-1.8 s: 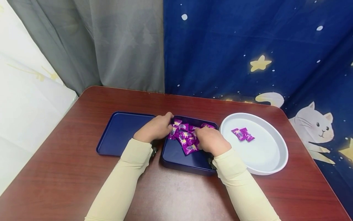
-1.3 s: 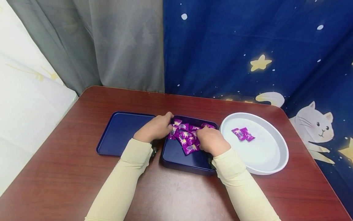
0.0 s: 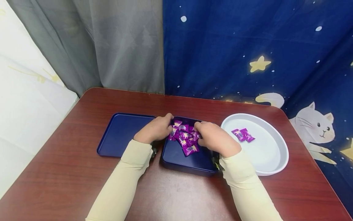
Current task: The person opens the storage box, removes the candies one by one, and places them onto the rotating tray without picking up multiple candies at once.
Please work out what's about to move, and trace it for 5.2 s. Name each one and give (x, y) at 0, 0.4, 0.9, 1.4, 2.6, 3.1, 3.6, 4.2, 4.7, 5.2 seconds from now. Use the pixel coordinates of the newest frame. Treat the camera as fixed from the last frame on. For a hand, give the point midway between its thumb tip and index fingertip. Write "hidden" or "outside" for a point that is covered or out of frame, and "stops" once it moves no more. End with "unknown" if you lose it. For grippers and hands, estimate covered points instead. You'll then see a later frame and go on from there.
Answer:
purple wrapped candy: (197, 133) (203, 131) (222, 125) (237, 124) (243, 131) (247, 136) stops
right hand: (195, 137) (199, 133) (219, 126) (234, 125) (240, 132) (239, 127) (238, 122) (225, 119) (212, 121) (197, 129)

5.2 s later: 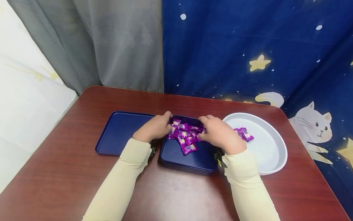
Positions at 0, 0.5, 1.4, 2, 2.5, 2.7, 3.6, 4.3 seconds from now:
purple wrapped candy: hidden hidden hidden hidden (196, 133) (196, 132) (201, 129) (203, 126)
right hand: (196, 128) (195, 135) (194, 135) (195, 135) (194, 134) (194, 132) (198, 128) (201, 124)

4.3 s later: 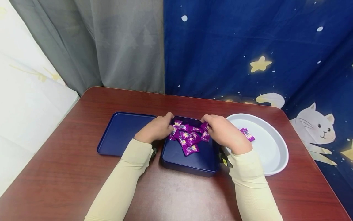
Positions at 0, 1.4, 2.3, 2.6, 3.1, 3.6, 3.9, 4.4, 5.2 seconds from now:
purple wrapped candy: (205, 126) (234, 127) (233, 132) (233, 132) (231, 136) stops
right hand: (202, 125) (231, 128) (231, 132) (231, 130) (229, 128) (226, 124) (217, 124) (199, 130) (186, 146)

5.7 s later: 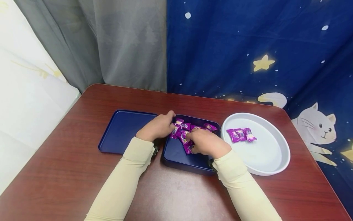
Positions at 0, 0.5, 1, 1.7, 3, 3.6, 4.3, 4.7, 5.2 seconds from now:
purple wrapped candy: (189, 148) (190, 148) (190, 146) (192, 139) (194, 135) (200, 131) (220, 124) (228, 123) (236, 125)
right hand: (186, 149) (188, 152) (191, 150) (191, 139) (192, 134) (198, 130) (217, 124) (225, 124) (233, 126)

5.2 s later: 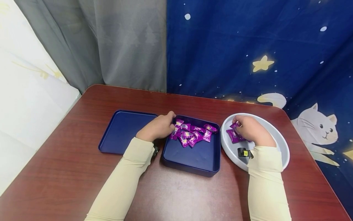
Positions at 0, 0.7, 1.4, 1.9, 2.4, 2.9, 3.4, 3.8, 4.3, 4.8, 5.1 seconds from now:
purple wrapped candy: (236, 125) (238, 133) (239, 136) stops
right hand: (233, 126) (236, 129) (235, 126) (231, 123) (225, 121) (209, 124) (194, 129) (190, 134) (189, 136) (189, 139) (189, 140)

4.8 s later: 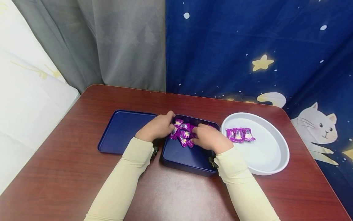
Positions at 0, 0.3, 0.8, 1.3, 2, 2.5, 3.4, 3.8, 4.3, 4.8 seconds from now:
right hand: (189, 139) (189, 140) (192, 140) (193, 136) (192, 136) (190, 137) (192, 137) (192, 133) (193, 131) (195, 130)

